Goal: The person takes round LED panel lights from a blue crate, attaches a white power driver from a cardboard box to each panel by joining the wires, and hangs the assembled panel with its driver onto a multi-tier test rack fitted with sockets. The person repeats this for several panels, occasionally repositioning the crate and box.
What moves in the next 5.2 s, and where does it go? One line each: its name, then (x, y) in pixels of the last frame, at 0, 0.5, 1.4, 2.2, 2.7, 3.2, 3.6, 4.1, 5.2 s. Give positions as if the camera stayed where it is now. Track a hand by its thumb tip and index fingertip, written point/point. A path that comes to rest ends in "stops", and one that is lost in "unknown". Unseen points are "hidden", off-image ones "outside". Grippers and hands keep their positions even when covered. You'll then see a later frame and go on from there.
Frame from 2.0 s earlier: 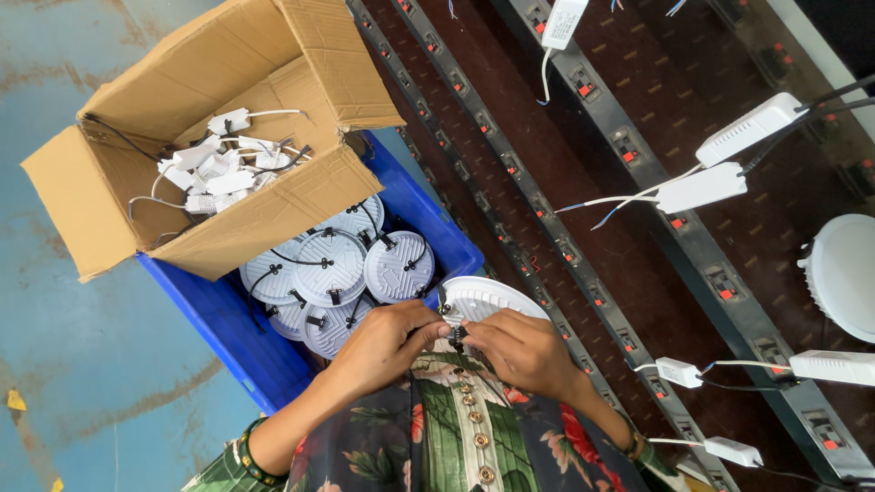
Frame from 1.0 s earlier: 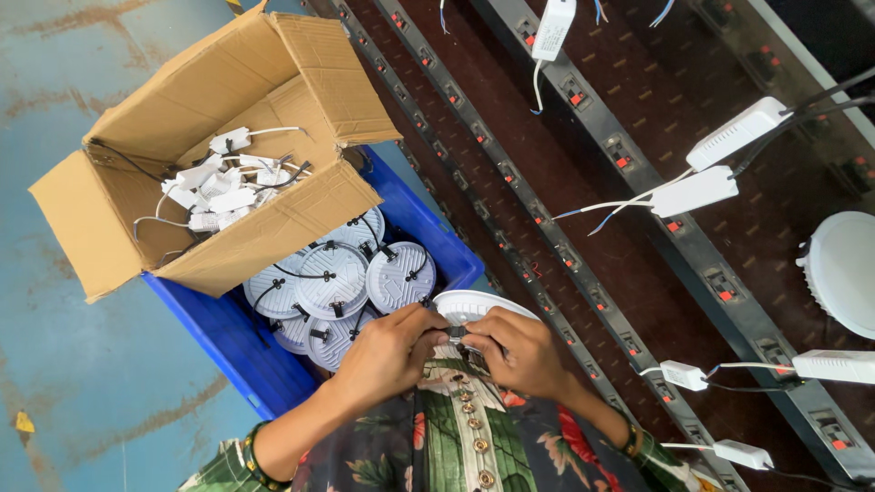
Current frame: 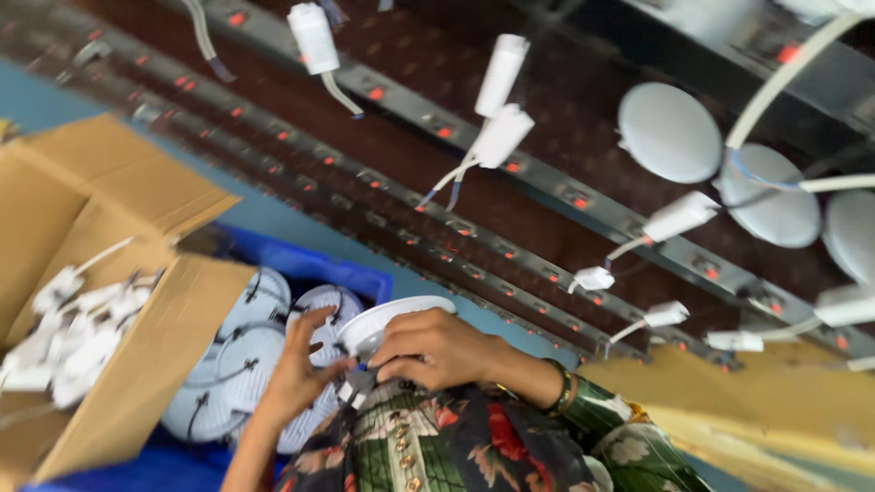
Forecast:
round white LED panel: (394, 325) (485, 295) hidden (563, 64) stops
round white LED panel: (325, 317) (325, 317) (325, 317) (325, 317) (325, 317) (320, 326) (302, 364) (297, 400) (433, 330)
white power driver with wires: (355, 388) (445, 411) (516, 250) (544, 241) stops
left hand: (352, 359)/(337, 312) (442, 317)/(461, 287) (557, 80)/(559, 54) (284, 367)/(265, 367) (343, 311)/(298, 304) (331, 311)/(307, 305) (329, 372)/(303, 349) (341, 384)/(315, 367) (220, 262)/(209, 255)
right hand: (385, 379)/(378, 367) (561, 410)/(550, 387) (550, 317)/(548, 292) (431, 361)/(415, 343) (480, 361)/(468, 339) (485, 357)/(473, 337) (401, 300)/(385, 284) (351, 319)/(334, 309) (464, 279)/(457, 278)

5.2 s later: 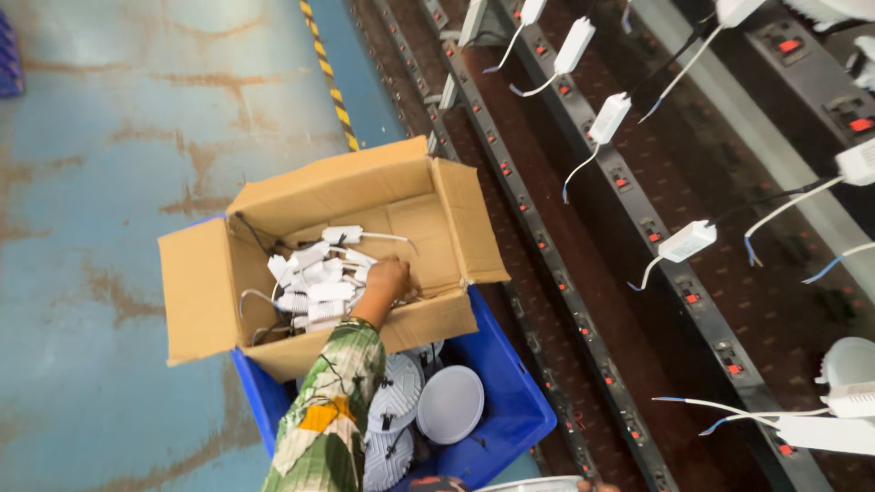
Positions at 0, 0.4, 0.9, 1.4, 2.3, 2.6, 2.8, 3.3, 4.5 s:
round white LED panel: (533, 487) (520, 479) (543, 484) outside outside outside outside outside hidden
white power driver with wires: hidden hidden hidden (447, 462) outside hidden hidden hidden (594, 206)
left hand: (410, 280)/(407, 269) (407, 287)/(404, 275) (381, 347)/(387, 340) outside outside outside outside outside/(544, 447) (714, 284)/(720, 275)
right hand: (578, 460)/(567, 451) (564, 466)/(544, 467) (563, 479)/(551, 471) outside outside outside outside outside outside

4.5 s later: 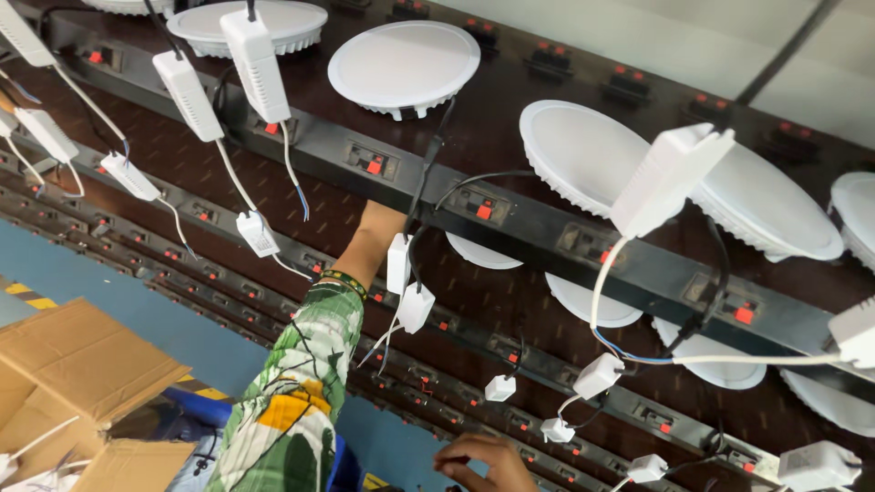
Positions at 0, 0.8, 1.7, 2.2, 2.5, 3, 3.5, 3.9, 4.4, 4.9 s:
round white LED panel: outside outside outside outside outside outside outside (338, 490) outside outside
white power driver with wires: (257, 232) (353, 334) stops
white power driver with wires: hidden hidden hidden hidden hidden hidden hidden hidden (172, 461) outside
left hand: (410, 211)/(411, 201) outside outside outside outside outside outside outside outside outside
right hand: (445, 470)/(441, 461) outside outside outside outside (308, 486)/(303, 491) (348, 450)/(345, 457) (377, 440)/(374, 450) (313, 447)/(312, 465) (327, 491)/outside

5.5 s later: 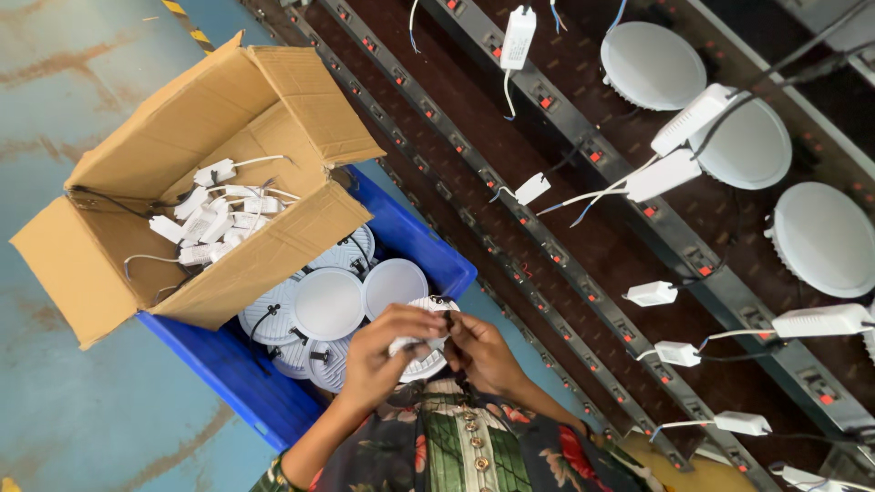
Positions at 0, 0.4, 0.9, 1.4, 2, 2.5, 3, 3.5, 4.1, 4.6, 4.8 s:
round white LED panel: (427, 342) (452, 335) (532, 349) (532, 327) (523, 338) (521, 319) (503, 304) (526, 179) (556, 18) outside outside
white power driver with wires: (407, 347) (376, 298) (406, 321) hidden hidden hidden hidden (421, 339) (502, 202) (492, 187) (488, 181)
left hand: (419, 341)/(426, 330) (427, 326)/(432, 313) (476, 349)/(475, 332) (487, 355)/(486, 335) (486, 363)/(483, 341) (478, 358)/(484, 319) (467, 326)/(471, 303) (487, 187)/(466, 161) outside/(511, 6) (536, 26)/outside (556, 96)/(568, 60)
right hand: (454, 326)/(438, 328) (475, 331)/(465, 331) (513, 336)/(508, 324) (515, 345)/(511, 329) (511, 350)/(508, 335) (492, 358)/(491, 342) (469, 372)/(470, 353) (503, 336)/(505, 316) (555, 325)/(552, 309) (552, 322)/(551, 307) (543, 318)/(538, 302)

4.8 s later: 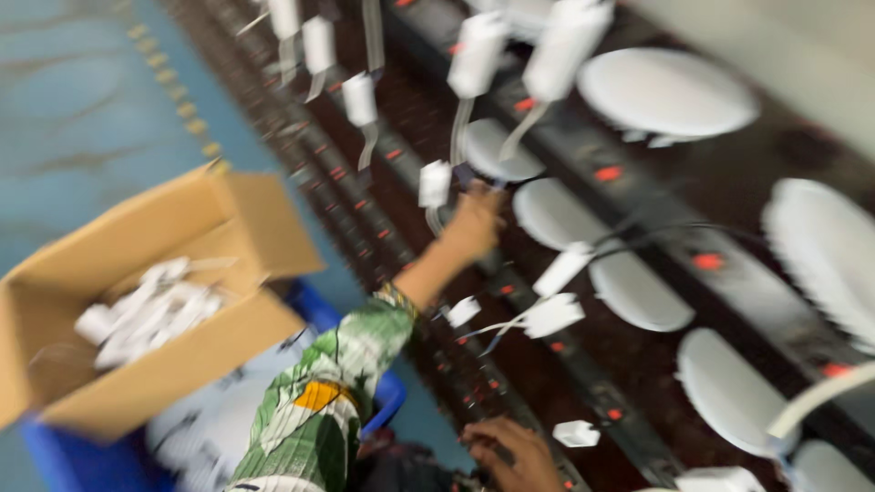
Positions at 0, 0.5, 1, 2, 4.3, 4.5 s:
round white LED panel: (327, 411) (327, 411) (327, 411) (266, 411) hidden (472, 458)
white power driver with wires: (434, 300) (421, 284) stops
white power driver with wires: hidden hidden hidden hidden (155, 325) (137, 318)
left hand: (495, 230)/(504, 202) outside/(241, 485) (338, 414)/(303, 399) (235, 451)/(255, 422) (114, 272)/(110, 272) (140, 267)/(145, 263)
right hand: (472, 451)/(469, 431) outside/(365, 479) outside (372, 416)/(350, 410) unknown

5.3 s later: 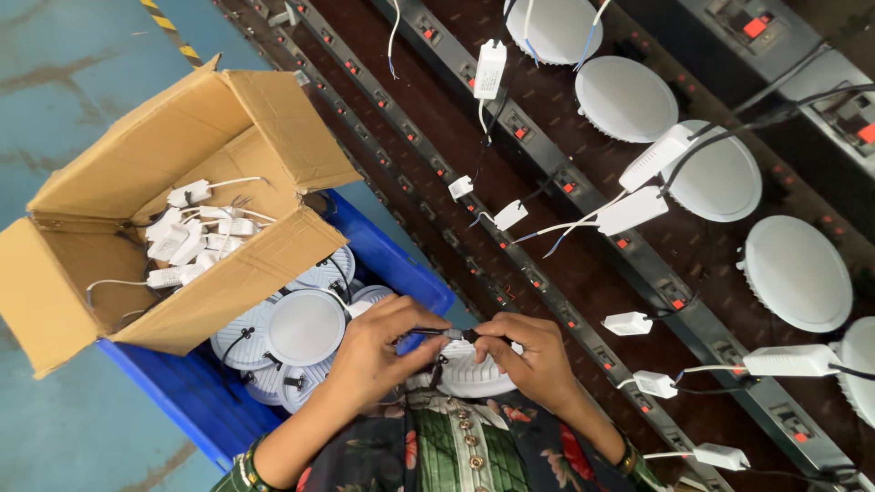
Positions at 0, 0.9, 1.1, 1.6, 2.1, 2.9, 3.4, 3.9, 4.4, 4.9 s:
round white LED panel: (479, 365) (501, 362) (490, 363) (499, 366) (480, 377) (421, 277) (375, 269) (363, 247) (416, 22) outside
white power driver with wires: (360, 310) (353, 341) (346, 348) (361, 357) hidden hidden hidden (338, 385) (374, 196) (461, 103)
left hand: (440, 345)/(438, 326) (455, 364)/(449, 346) (454, 369)/(451, 353) (456, 383)/(453, 367) (436, 366)/(440, 353) (434, 339)/(422, 302) (353, 300)/(350, 273) (332, 280)/(335, 237) (415, 30)/(388, 18) outside
right hand: (481, 341)/(476, 332) (483, 362)/(486, 348) (481, 368)/(484, 354) (482, 375)/(486, 364) (478, 380)/(480, 370) (349, 382)/(357, 364) (346, 405)/(338, 378) (464, 284)/(465, 257) (466, 316)/(456, 312) unknown

